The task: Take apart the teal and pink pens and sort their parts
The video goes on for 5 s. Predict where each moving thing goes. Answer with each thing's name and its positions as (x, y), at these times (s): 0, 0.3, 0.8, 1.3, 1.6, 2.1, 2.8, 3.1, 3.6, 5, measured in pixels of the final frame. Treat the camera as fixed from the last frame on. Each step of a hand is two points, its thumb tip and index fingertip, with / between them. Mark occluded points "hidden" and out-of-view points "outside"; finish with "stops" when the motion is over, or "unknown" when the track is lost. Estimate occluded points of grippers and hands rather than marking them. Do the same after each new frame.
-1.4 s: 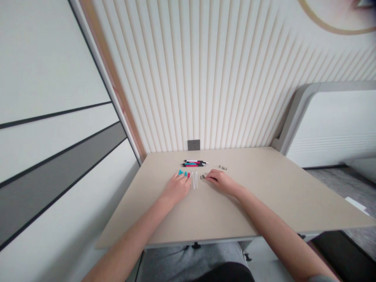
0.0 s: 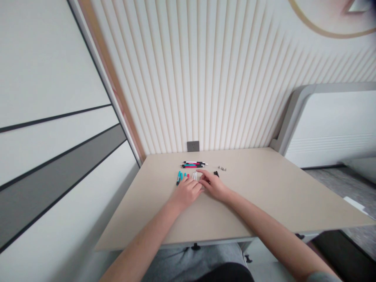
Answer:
black pen grip: hidden hidden (204, 184) (200, 180) (201, 180) (203, 178) (225, 170) (220, 176) stops
left hand: (202, 190)/(200, 189) (200, 187)/(197, 187) (196, 184)/(195, 184) (194, 183)/(196, 183) (194, 182)/(195, 182) (194, 183)/(196, 183) (193, 183)/(197, 180) (193, 183)/(197, 179) (193, 183)/(197, 179) (193, 184)/(196, 183)
right hand: (201, 181)/(196, 172) (200, 182)/(197, 170) (200, 188)/(194, 176) (201, 183)/(197, 172) (201, 183)/(200, 179) (201, 179)/(201, 179) (221, 170)/(218, 170) (220, 171)/(218, 170) (217, 180)/(209, 171) (213, 179)/(214, 176)

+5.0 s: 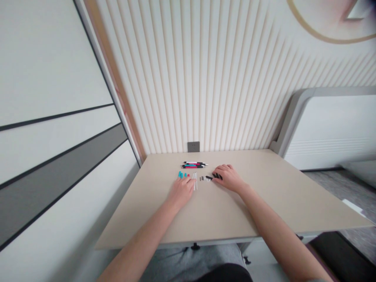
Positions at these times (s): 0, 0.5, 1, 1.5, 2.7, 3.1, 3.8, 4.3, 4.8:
left hand: (193, 184)/(197, 183) (193, 184)/(197, 183) (193, 184)/(197, 182) (193, 184)/(197, 182) (193, 184)/(197, 182) (194, 184)/(197, 183) (194, 184)/(197, 182) (194, 182)/(197, 181) (198, 179)/(199, 181)
right hand: (214, 179)/(214, 176) (214, 179)/(216, 180) (213, 181)/(209, 176) (214, 180)/(212, 176) (207, 182)/(204, 178) (205, 180)/(203, 179) (206, 179)/(206, 179) (209, 178)/(209, 179) (209, 179)/(207, 175)

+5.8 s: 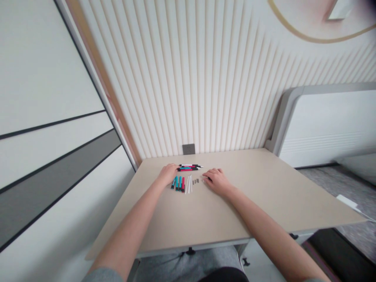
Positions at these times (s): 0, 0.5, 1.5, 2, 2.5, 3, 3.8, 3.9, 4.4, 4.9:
black grip of the pink pen: (195, 169) (195, 169) (198, 178) (198, 177) (199, 176) (199, 176) stops
silver pen tip: hidden hidden hidden hidden hidden hidden (204, 173) (205, 171) (225, 167) (223, 169)
left hand: (176, 169)/(181, 169) (179, 171)/(181, 171) (179, 178)/(181, 177) stops
right hand: (205, 179)/(203, 177) (196, 189)/(193, 186) (203, 178)/(202, 180) (203, 176)/(200, 177) (205, 175)/(204, 178) (205, 175)/(205, 178) (205, 175)/(202, 175) (208, 172)/(204, 172) (228, 170)/(224, 168) (225, 172)/(220, 169)

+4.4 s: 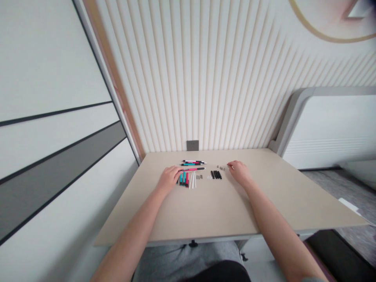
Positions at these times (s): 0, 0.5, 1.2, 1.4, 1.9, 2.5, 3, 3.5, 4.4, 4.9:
black grip of the pink pen: (200, 168) (201, 170) (204, 176) (205, 174) (203, 173) (203, 175) stops
left hand: (182, 173)/(183, 171) (182, 173)/(184, 172) (185, 176)/(187, 175) (186, 177)/(188, 175) (184, 176)/(186, 174) (184, 177)/(186, 175) (185, 177)/(186, 176) (185, 178)/(186, 178) (185, 177)/(187, 175) (185, 178)/(188, 175)
right hand: (231, 168)/(227, 166) (228, 170)/(223, 167) (206, 177)/(203, 177) (206, 175)/(206, 176) (205, 175)/(204, 175) (206, 175)/(202, 175) (205, 175)/(207, 178) (205, 176)/(209, 178) (205, 177)/(205, 177) (204, 178)/(202, 174)

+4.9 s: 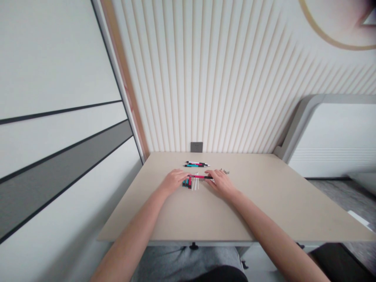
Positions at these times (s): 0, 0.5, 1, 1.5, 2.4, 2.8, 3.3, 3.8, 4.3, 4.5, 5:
black grip of the pink pen: (209, 177) (208, 180) (208, 177) (213, 174) (215, 174) (216, 174) (215, 176) (216, 175) stops
right hand: (207, 180)/(205, 175) (205, 180)/(205, 180) (207, 179)/(205, 178) (211, 175)/(208, 173) (212, 176)/(208, 173) (213, 175)/(209, 173) (212, 177)/(208, 176) (213, 175)/(208, 172) stops

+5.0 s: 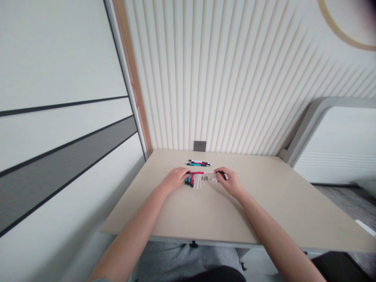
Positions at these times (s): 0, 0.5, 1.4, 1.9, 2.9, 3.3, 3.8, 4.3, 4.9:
black grip of the pink pen: (222, 174) (218, 175) (222, 172) (224, 172) (219, 175) (221, 173) (219, 175) (230, 170) (230, 166)
right hand: (218, 175)/(214, 173) (214, 176)/(210, 174) (217, 172)/(215, 171) (219, 171)/(217, 170) (214, 176)/(212, 172) (215, 174)/(214, 172) (213, 175)/(212, 175) (224, 167)/(220, 166) (229, 166)/(226, 164)

